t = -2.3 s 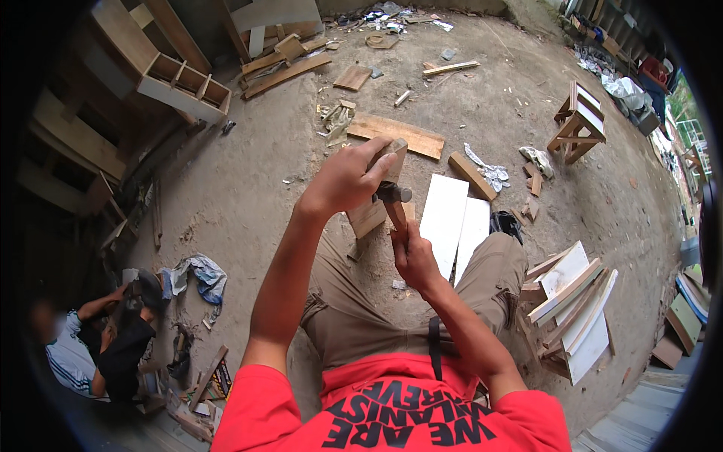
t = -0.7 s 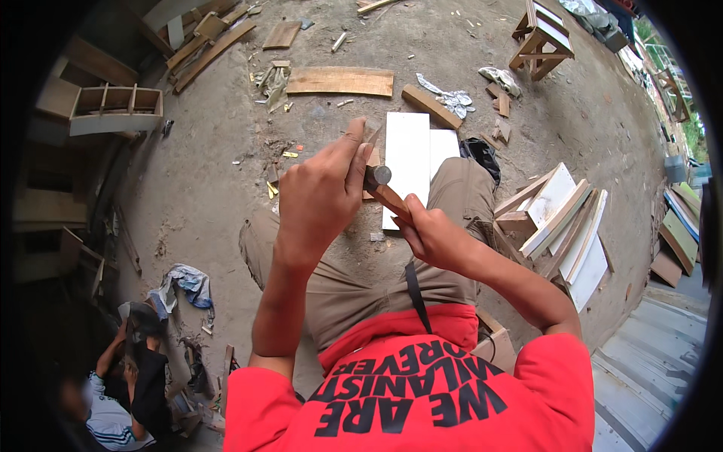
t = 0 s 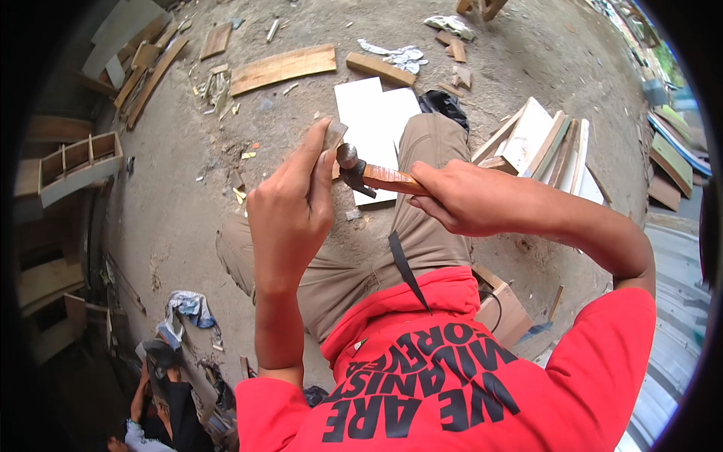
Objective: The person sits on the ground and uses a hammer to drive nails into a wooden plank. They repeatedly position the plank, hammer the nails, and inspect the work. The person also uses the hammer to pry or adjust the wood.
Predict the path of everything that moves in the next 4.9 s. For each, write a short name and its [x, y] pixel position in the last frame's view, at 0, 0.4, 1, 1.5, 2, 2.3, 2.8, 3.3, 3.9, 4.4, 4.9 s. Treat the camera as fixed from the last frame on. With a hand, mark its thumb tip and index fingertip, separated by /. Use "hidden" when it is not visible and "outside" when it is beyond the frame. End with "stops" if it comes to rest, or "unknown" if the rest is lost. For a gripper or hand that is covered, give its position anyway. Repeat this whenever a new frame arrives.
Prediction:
claw hammer with wooden handle: [401, 182] [448, 157] [548, 141] [500, 114] [473, 115] [476, 115] [479, 74] [407, 113] [366, 150] [345, 144] [347, 180]
long brown wooden plank: [332, 141] [288, 157] [294, 156] [299, 155] [294, 151] [298, 150] [284, 148] [273, 153] [275, 157] [274, 154] [261, 161]
left hand: [331, 152]/[325, 121] [267, 123]/[262, 104] [276, 125]/[255, 104] [278, 124]/[260, 105] [262, 119]/[245, 100] [275, 119]/[256, 101] [259, 112]/[244, 98] [244, 119]/[231, 104] [269, 125]/[252, 107] [258, 127]/[243, 109] [236, 136]/[219, 119]
right hand: [417, 203]/[429, 191] [433, 167]/[441, 164] [532, 131]/[542, 148] [491, 99]/[496, 106] [465, 93]/[467, 112] [468, 95]/[469, 113] [488, 46]/[464, 44] [359, 95]/[382, 86] [349, 132]/[354, 133] [321, 142]/[332, 118] [328, 157]/[342, 166]

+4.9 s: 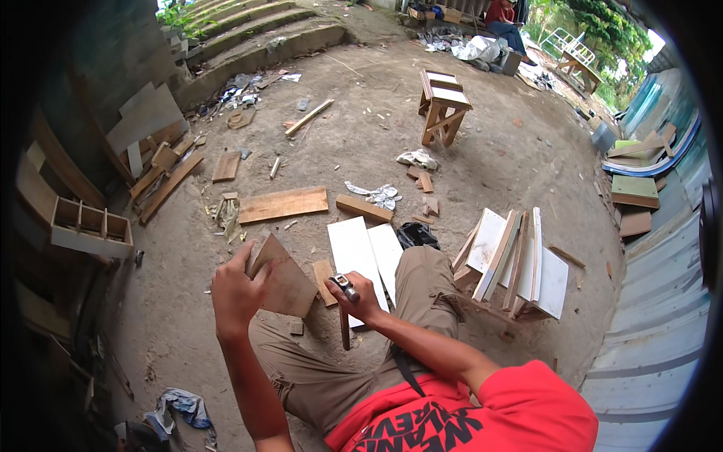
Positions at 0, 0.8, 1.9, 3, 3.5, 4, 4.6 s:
claw hammer with wooden handle: [345, 301] [324, 290] [317, 296] [326, 282] [339, 282] [342, 324] [348, 344]
long brown wooden plank: [285, 279] [262, 269] [260, 264] [261, 266] stops
left hand: [268, 258]/[254, 243] [243, 235]/[229, 228] [243, 223]/[231, 215] [241, 228]/[230, 221] [241, 227]/[227, 219] [240, 229]/[228, 225] [251, 218]/[232, 224]
right hand: [329, 283]/[340, 291] [309, 291]/[309, 275] [314, 300]/[312, 279] [345, 216]/[324, 223] [358, 207]/[337, 216] [326, 273]/[316, 282] [337, 336]/[335, 333]

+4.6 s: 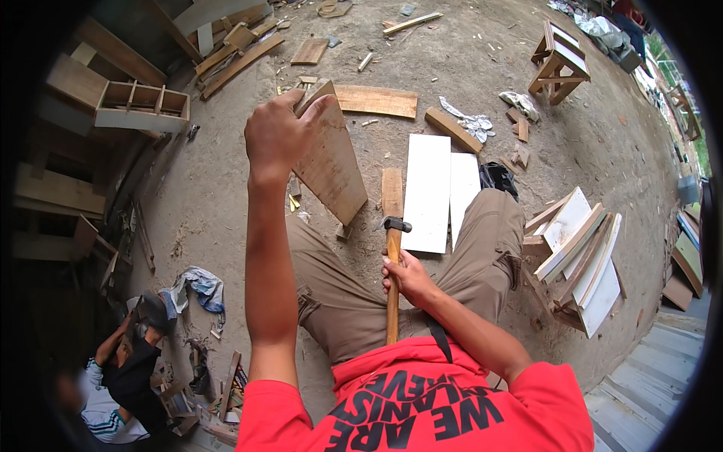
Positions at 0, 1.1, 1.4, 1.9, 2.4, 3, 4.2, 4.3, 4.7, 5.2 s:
claw hammer with wooden handle: [393, 269] [431, 236] [423, 237] [429, 244] [419, 228] [428, 219] [442, 277] [433, 282] [439, 274] [437, 297]
long brown wooden plank: [331, 158] [377, 174] [373, 172] [381, 167] [384, 168] [390, 167] [376, 217] [369, 219] [359, 237] [338, 270]
left hand: [328, 100]/[302, 104] [379, 242]/[383, 225] [373, 242]/[373, 211] [388, 233]/[366, 209] [385, 223]/[366, 220] [390, 213]/[389, 220] [370, 267]/[381, 266] [363, 272]/[374, 268] [355, 271]/[364, 263] [342, 297]/[355, 282]
right hand: [384, 257]/[383, 253] [426, 222]/[433, 209] [416, 231]/[420, 223] [422, 239]/[428, 232] [411, 227]/[419, 231] [420, 217]/[426, 224] [417, 278]/[425, 285] [411, 277]/[418, 284] [412, 279]/[425, 276] [409, 305]/[426, 295]

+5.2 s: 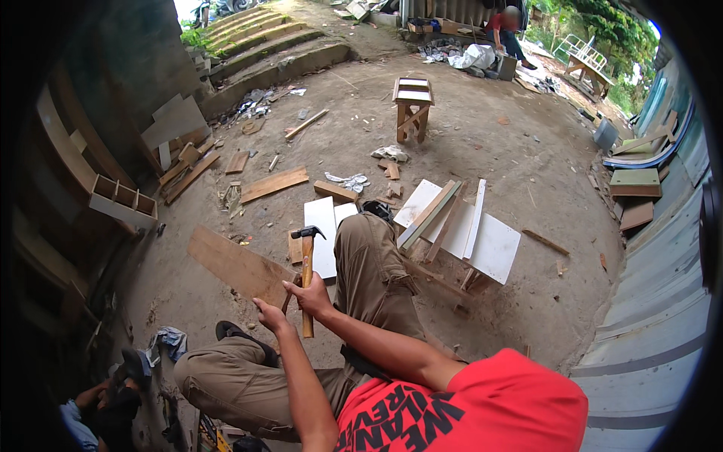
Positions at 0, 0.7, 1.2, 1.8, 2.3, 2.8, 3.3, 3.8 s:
claw hammer with wooden handle: [307, 277] [292, 274] [316, 275] [328, 281] [313, 280] [320, 287] [320, 294] [311, 287]
long brown wooden plank: [241, 267] [245, 285] [258, 295] [268, 295] [264, 295] stops
left hand: [252, 298]/[266, 296] [264, 301]/[279, 305] [297, 301]/[306, 306] [306, 302]/[309, 306] [301, 294]/[272, 281] unknown
right hand: [285, 282]/[301, 279] [278, 284]/[294, 274] [311, 280]/[320, 276] [328, 280]/[333, 286] [310, 284]/[316, 282] [315, 291]/[322, 300] [315, 296]/[325, 306] [305, 290]/[315, 301]

